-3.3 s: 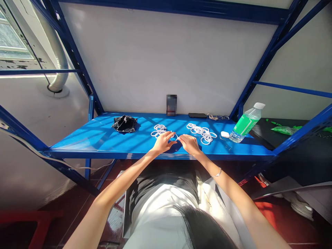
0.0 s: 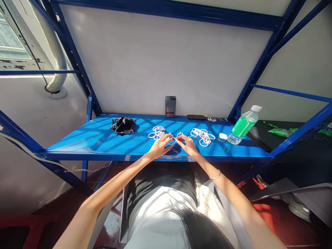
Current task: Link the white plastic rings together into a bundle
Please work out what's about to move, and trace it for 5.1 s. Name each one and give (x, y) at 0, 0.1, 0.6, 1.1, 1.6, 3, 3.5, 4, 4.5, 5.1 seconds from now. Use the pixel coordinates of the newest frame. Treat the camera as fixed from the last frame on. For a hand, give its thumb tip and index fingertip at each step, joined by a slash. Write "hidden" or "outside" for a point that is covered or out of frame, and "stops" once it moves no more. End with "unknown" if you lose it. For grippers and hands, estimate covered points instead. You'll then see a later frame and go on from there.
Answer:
white ring: (172, 140) (172, 141) (171, 140) (172, 141) (172, 142) (164, 137) hidden hidden hidden hidden
white ring: (180, 136) (180, 136) (180, 136) (180, 136) (180, 136) (180, 136) (181, 140) (176, 139) (172, 147) (167, 145)
left hand: (172, 144)/(174, 141) (173, 145)/(174, 137) (174, 145)/(173, 135) (174, 145)/(173, 137) (174, 147)/(173, 137) (169, 139)/(166, 132) (165, 138)/(165, 131) (175, 144)/(176, 142) (174, 142)/(171, 146) (168, 137)/(170, 137)
right hand: (176, 140)/(174, 140) (176, 141)/(174, 140) (176, 141)/(175, 140) (177, 141)/(175, 141) (177, 141)/(176, 142) (180, 140)/(177, 135) (180, 141)/(177, 140) (177, 143)/(172, 140) (177, 141)/(173, 136) (171, 154)/(165, 151)

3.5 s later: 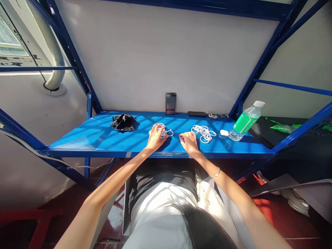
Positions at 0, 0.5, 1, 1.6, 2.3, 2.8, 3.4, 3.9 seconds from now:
white ring: (182, 136) (175, 136) (171, 143) (167, 141) (172, 137) stops
left hand: (166, 135)/(166, 128) (175, 141)/(177, 139) (175, 138)/(172, 143) (168, 133)/(171, 134) (173, 137)/(174, 135) (172, 134)/(171, 135) (172, 135)/(172, 134) (177, 141)/(174, 134)
right hand: (181, 138)/(178, 137) (177, 139)/(172, 137) (178, 138)/(173, 133) (172, 150)/(166, 147) (175, 142)/(170, 138) (176, 140)/(174, 137) stops

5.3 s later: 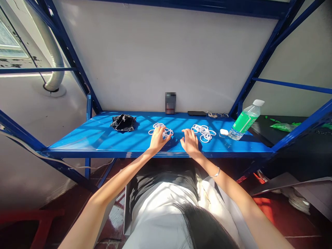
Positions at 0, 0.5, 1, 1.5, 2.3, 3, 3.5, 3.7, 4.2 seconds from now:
white ring: hidden (182, 136) (173, 135) (174, 136) stops
left hand: (171, 134)/(168, 129) (168, 134)/(166, 128) (173, 137)/(174, 131) (173, 137)/(175, 136) (175, 140)/(176, 137) (177, 143)/(178, 132) (176, 142)/(176, 132) stops
right hand: (184, 137)/(181, 132) (184, 140)/(176, 134) (179, 140)/(172, 137) (177, 140)/(172, 134) (176, 141)/(173, 134) (177, 142)/(174, 138) (178, 139)/(177, 138) (178, 139)/(178, 139) (178, 139)/(180, 142)

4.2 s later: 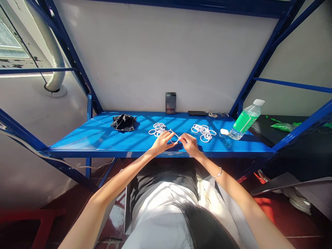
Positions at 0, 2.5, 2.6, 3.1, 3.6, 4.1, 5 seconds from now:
white ring: hidden (176, 131) (170, 132) (171, 136) (173, 133) (172, 135) (171, 137)
left hand: (177, 142)/(177, 134) (176, 129)/(174, 134) (172, 128)/(171, 134) (173, 133)/(171, 139) (174, 133)/(174, 131) (172, 132)/(169, 137) (176, 140)/(171, 135)
right hand: (179, 138)/(180, 141) (176, 151)/(173, 147) (174, 137)/(170, 132) (174, 137)/(172, 136) (177, 133)/(176, 139) (174, 138)/(173, 136) (175, 137)/(172, 135)

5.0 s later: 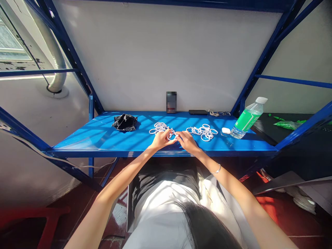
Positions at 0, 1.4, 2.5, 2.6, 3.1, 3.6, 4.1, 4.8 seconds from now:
white ring: (189, 130) (189, 130) (176, 133) (176, 133) (177, 135) (179, 136) (179, 136) (177, 135)
left hand: (177, 139)/(172, 134) (177, 140)/(170, 138) (173, 135)/(175, 131) (175, 137)/(177, 134) (177, 139)/(175, 139) (176, 139)/(178, 139) (175, 138)/(178, 139) (179, 140)/(179, 130)
right hand: (176, 137)/(173, 135) (176, 137)/(176, 140) (180, 136)/(173, 130) (180, 137)/(173, 130) (181, 133)/(175, 129) (181, 131)/(176, 131) (181, 131)/(179, 132) (181, 131)/(181, 129)

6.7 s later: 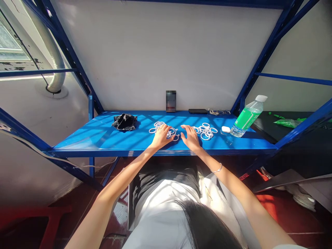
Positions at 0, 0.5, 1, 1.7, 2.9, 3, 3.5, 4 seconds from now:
white ring: hidden (194, 129) (177, 132) (173, 136) (174, 135) stops
left hand: (174, 135)/(173, 128) (171, 133)/(168, 127) (177, 139)/(179, 132) (175, 139)/(177, 132) (172, 134)/(177, 129) (174, 137)/(178, 128) (178, 138)/(176, 129) (178, 139)/(176, 131)
right hand: (181, 133)/(179, 127) (191, 131)/(187, 129) (179, 133)/(178, 129) (175, 137)/(174, 130) (177, 136)/(175, 136) (179, 134)/(177, 133) (179, 133)/(178, 133) (179, 133)/(179, 135)

